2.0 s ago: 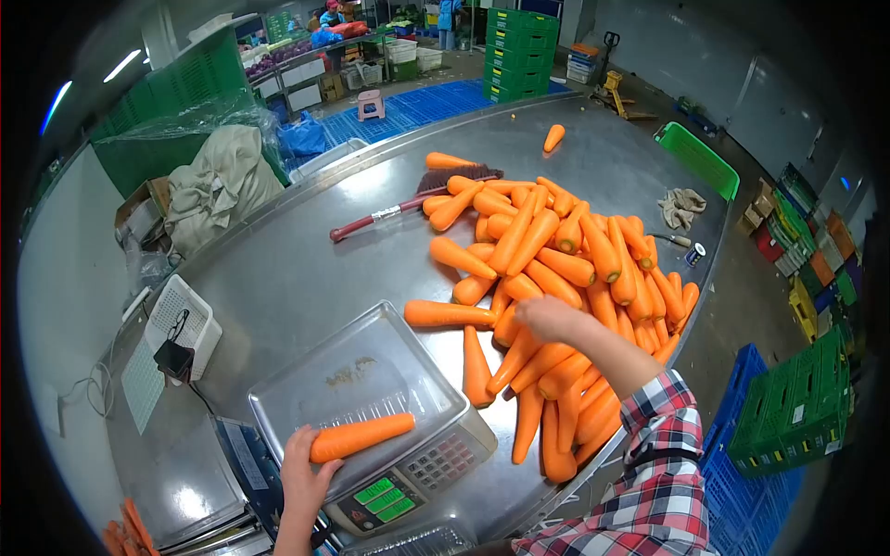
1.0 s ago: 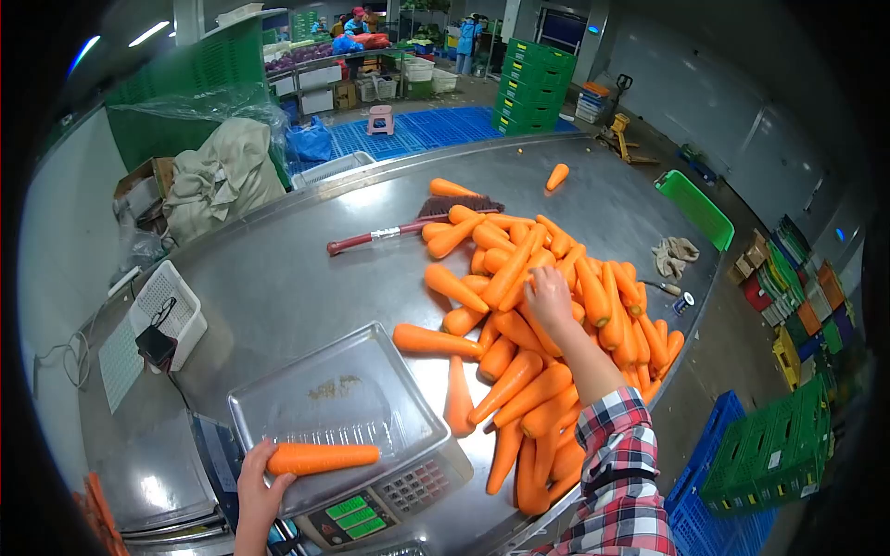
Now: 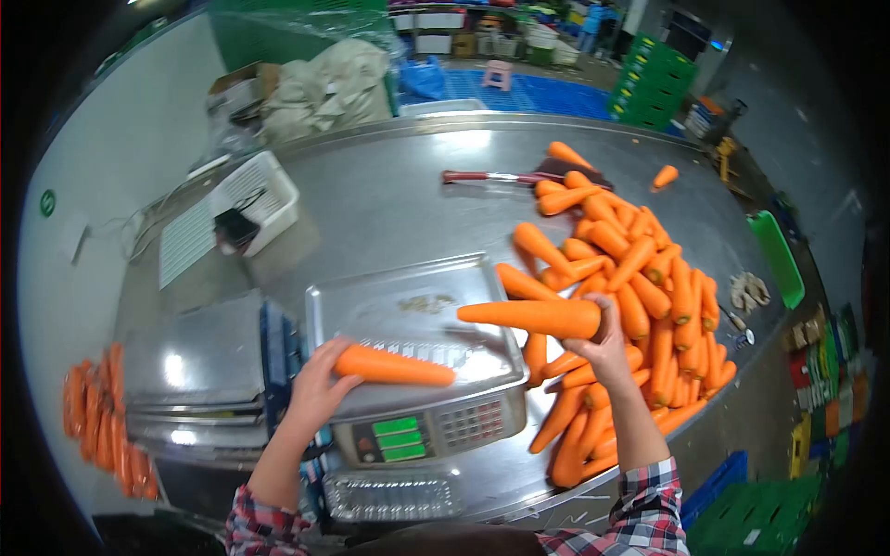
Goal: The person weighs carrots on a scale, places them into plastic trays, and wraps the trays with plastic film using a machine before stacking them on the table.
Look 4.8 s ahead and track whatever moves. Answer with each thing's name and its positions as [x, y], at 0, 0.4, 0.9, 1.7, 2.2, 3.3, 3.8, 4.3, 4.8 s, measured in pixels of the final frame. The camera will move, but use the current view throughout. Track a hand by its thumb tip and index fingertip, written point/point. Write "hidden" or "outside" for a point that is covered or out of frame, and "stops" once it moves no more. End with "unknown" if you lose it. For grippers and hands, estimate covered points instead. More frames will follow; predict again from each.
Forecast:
orange carrot: [394, 367] [390, 372] [389, 370] [155, 388] [145, 389] [155, 390] [153, 471] [180, 530] [191, 554]
orange carrot: [533, 317] [425, 347] [421, 346] [165, 366] [160, 368] [159, 364] [154, 451] [179, 510] [203, 549]
clear plastic tray: [399, 359] [403, 366] [400, 364] [155, 382] [147, 383] [155, 379] [151, 462] [177, 517] [192, 549]
clear plastic wrapping film: hidden hidden hidden [179, 430] [163, 425] [158, 376] [142, 461] [128, 441] [128, 441]
left hand: [357, 381]/[346, 345] [355, 386]/[342, 348] [347, 357]/[346, 336] [128, 385]/[131, 371] [133, 425]/[131, 426] [134, 357]/[140, 363] [120, 443]/[132, 460] [157, 531]/[171, 522] [165, 551]/[177, 544]
right hand: [561, 343]/[580, 298] [479, 381]/[483, 335] [479, 370]/[483, 371] [187, 388]/[196, 379] [201, 429]/[206, 438] [195, 364]/[200, 350] [199, 452]/[214, 456] [199, 452]/[204, 457] [206, 526]/[213, 530]

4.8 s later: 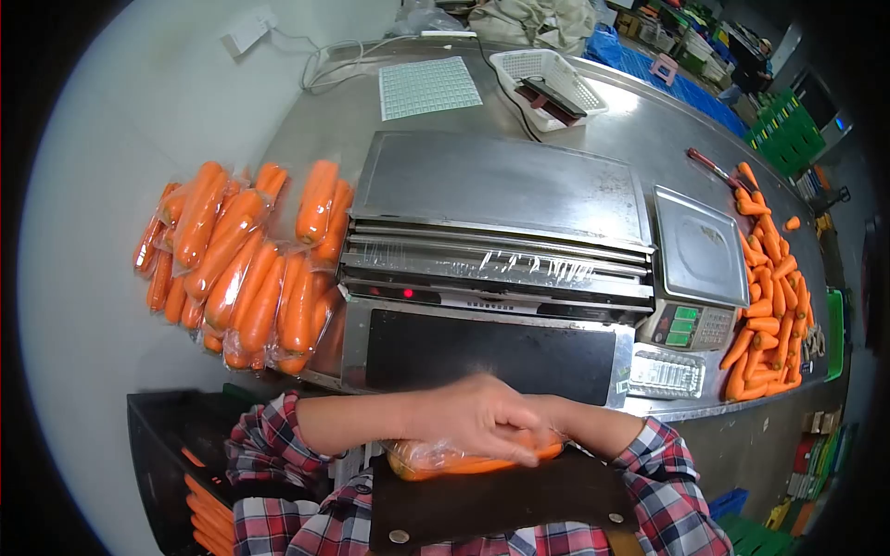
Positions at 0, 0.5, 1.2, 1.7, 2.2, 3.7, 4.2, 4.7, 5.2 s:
orange carrot: [452, 464] [400, 410] hidden hidden hidden hidden hidden hidden hidden
orange carrot: [521, 445] [438, 362] hidden hidden hidden hidden hidden hidden hidden
clear plastic tray: [473, 453] [420, 382] hidden hidden hidden hidden hidden hidden hidden
orange carrot: hidden hidden [758, 310] [758, 310] [762, 308] [728, 276] [725, 281] [717, 287] [704, 258]
orange carrot: hidden hidden hidden hidden hidden [788, 293] [738, 267] [729, 270] [722, 242]
clear plastic tray: [666, 374] [666, 374] [655, 374] [709, 376] [715, 279] [720, 272] [727, 276] [718, 281] [706, 252]
left hand: [525, 463]/[539, 441] [363, 366]/[377, 349] [294, 171]/[289, 165] [704, 415]/[720, 393] [713, 294]/[719, 281] [711, 282]/[715, 251] [713, 283]/[706, 259] [705, 268]/[686, 259] [676, 230]/[664, 223]
right hand: [480, 413]/[463, 420] [490, 349]/[428, 381] [667, 410]/[670, 393] [707, 403]/[718, 399] [747, 315]/[749, 306] [790, 316]/[792, 318] [744, 290]/[750, 266] [746, 286]/[741, 285] [751, 277]/[744, 260]

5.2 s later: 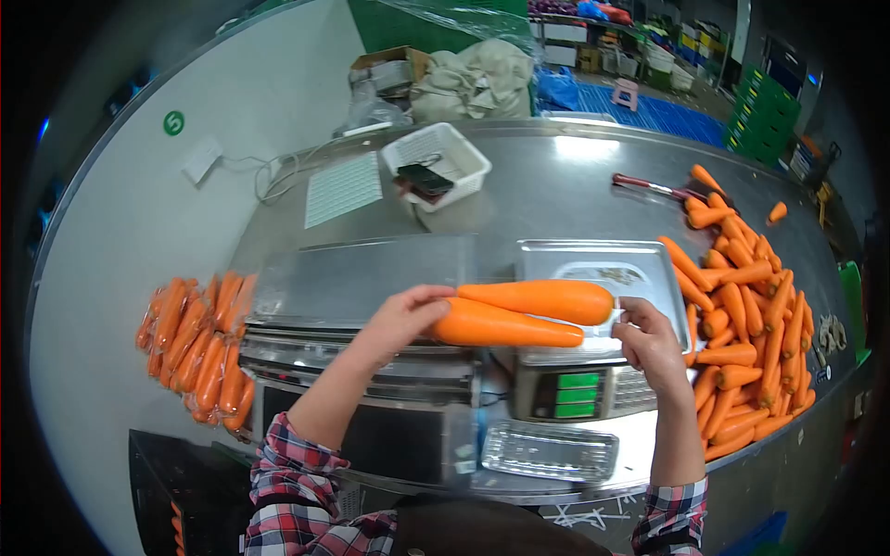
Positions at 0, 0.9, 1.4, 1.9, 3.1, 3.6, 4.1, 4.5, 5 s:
orange carrot: [503, 327] [290, 307] [290, 307] [292, 308] [280, 466] [249, 468] [272, 461] [218, 306] hidden
orange carrot: [537, 299] [307, 288] [307, 288] [309, 288] [292, 438] [274, 482] [289, 447] [225, 290] hidden
clear plastic tray: [521, 316] [302, 300] [302, 300] [304, 301] [289, 451] [277, 477] [285, 454] [222, 299] hidden
clear plastic wrapping film: hidden [341, 353] [293, 324] [342, 317] [344, 355] [344, 355] [344, 355] hidden hidden
left hand: [444, 304]/[453, 295] [250, 346]/[243, 344] [183, 298]/[182, 314] [267, 279]/[268, 280] [240, 465]/[270, 461] [223, 366]/[223, 374] [227, 403]/[258, 421] [181, 322]/[201, 312] [205, 325]/[212, 323]
right hand: [618, 329]/[613, 306] [370, 357]/[384, 363] [359, 295]/[368, 319] [367, 276]/[375, 278] [377, 378]/[381, 380] [283, 469]/[287, 466] [358, 425]/[350, 436] [367, 373]/[369, 358] [552, 490]/[552, 480]

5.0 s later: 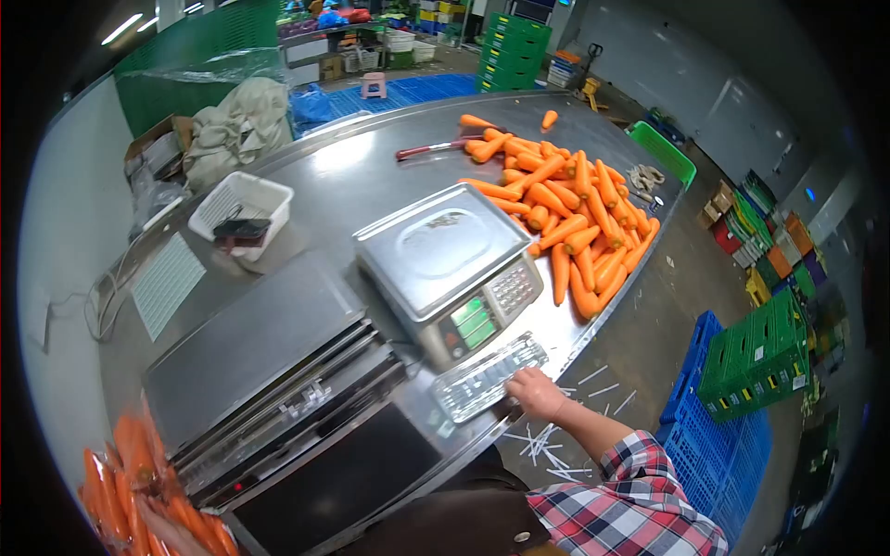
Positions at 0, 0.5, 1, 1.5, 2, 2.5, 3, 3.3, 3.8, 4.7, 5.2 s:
orange carrot: hidden [559, 214] [530, 230] [505, 214] [482, 240] [476, 247] [467, 254] [467, 254] [462, 259] [208, 399] [211, 401]
orange carrot: hidden [582, 228] [582, 228] [582, 228] [591, 226] [526, 196] [479, 234] [479, 234] [473, 239] [223, 365] [226, 365]
clear plastic tray: [489, 378] [521, 312] [473, 246] [495, 236] [484, 246] [473, 246] [471, 248] [471, 248] [468, 250] [215, 385] [217, 386]
left hand: [138, 494]/[140, 489] [502, 353]/[503, 338] [462, 281]/[463, 266] [467, 242]/[440, 230] [462, 266]/[447, 241] [459, 269]/[441, 242] [432, 273]/[419, 250] [419, 276]/[403, 252] [445, 252]/[425, 252] [177, 414]/[177, 406] [183, 468]/[174, 471]
right hand: [518, 397]/[511, 391] [548, 322]/[553, 314] [529, 243]/[513, 241] [500, 238]/[489, 220] [578, 244]/[565, 234] [548, 201]/[553, 190] [549, 226]/[553, 217] [572, 253]/[572, 246] [516, 243]/[511, 241] [250, 359]/[234, 325] [296, 351]/[310, 346]

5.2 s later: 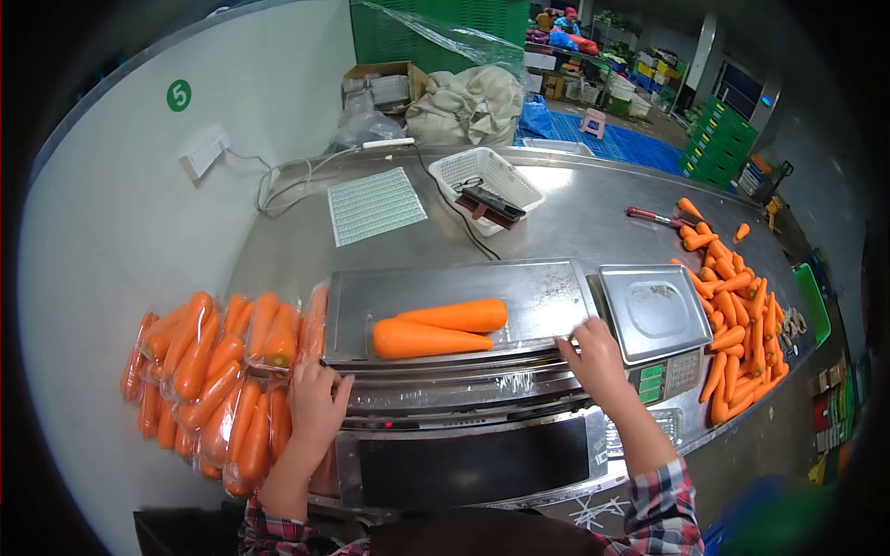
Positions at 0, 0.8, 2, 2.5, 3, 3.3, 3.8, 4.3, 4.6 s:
orange carrot: [428, 339] [428, 339] [437, 474] [454, 529] [444, 539] [416, 508] hidden hidden hidden
orange carrot: [456, 317] [456, 317] [464, 447] [477, 495] [479, 510] [442, 477] hidden hidden hidden
clear plastic tray: [441, 331] [441, 331] [450, 460] [465, 510] [463, 520] [429, 492] hidden hidden hidden
clear plastic tray: [643, 432] [643, 432] [643, 432] [643, 432] [643, 432] [643, 432] [640, 432] [638, 433] [698, 371]
clear plastic wrapping film: [456, 384] [451, 291] [439, 448] [465, 383] stops
left hand: [352, 384]/[335, 380] [278, 253]/[283, 264] [353, 449]/[353, 459] [389, 537]/[404, 510] [462, 487]/[500, 492] [354, 469]/[375, 477] [298, 320]/[298, 315] [596, 377]/[583, 371] [684, 390]/[691, 381]
right hand: [560, 342]/[574, 344] [593, 244]/[589, 255] [534, 436]/[537, 437] [544, 395]/[539, 398] [479, 473]/[460, 485] [506, 441]/[473, 448] [642, 447]/[639, 419] [669, 455]/[677, 450] [726, 395]/[730, 384]

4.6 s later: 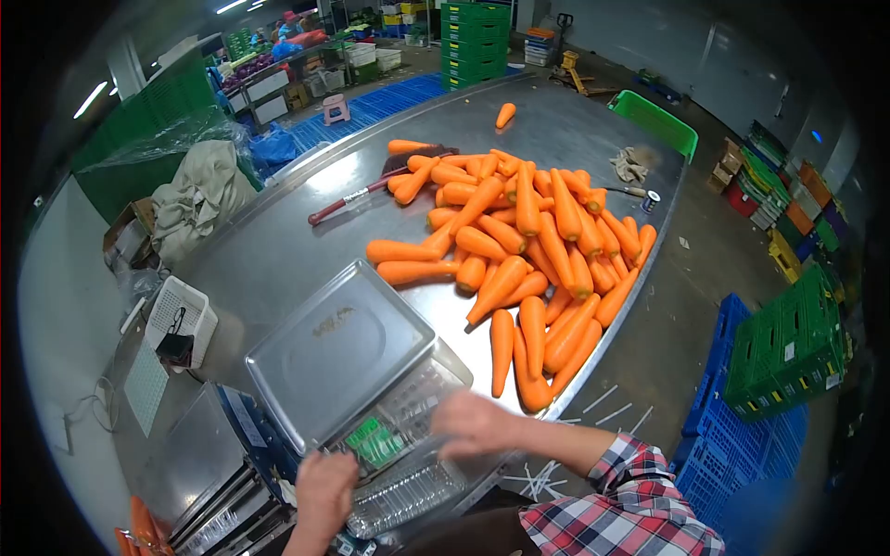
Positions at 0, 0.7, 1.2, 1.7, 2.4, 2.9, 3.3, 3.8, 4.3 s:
orange carrot: [496, 289] [397, 315] [353, 368] [333, 374] [326, 382] [326, 382] [325, 387] [181, 497] [174, 511]
orange carrot: hidden [486, 216] [497, 229] [489, 225] [355, 349] [355, 349] [345, 356] [177, 475] [171, 491]
clear plastic tray: [389, 428] [359, 357] [354, 359] [333, 365] [333, 371] [333, 371] [335, 373] [181, 488] [174, 503]
left hand: [354, 480]/[355, 468] [362, 387]/[327, 346] [343, 400]/[322, 365] [317, 401]/[298, 372] [247, 429]/[238, 416] [272, 412]/[259, 392] [295, 406]/[287, 383] [165, 512]/[157, 497] outside
right hand: [441, 452]/[444, 433] [404, 315]/[413, 290] [500, 246]/[504, 221] [502, 231]/[501, 216] [432, 330]/[426, 313] [421, 340]/[424, 321] [401, 350]/[404, 338] [205, 473]/[201, 453] [223, 519]/[231, 517]

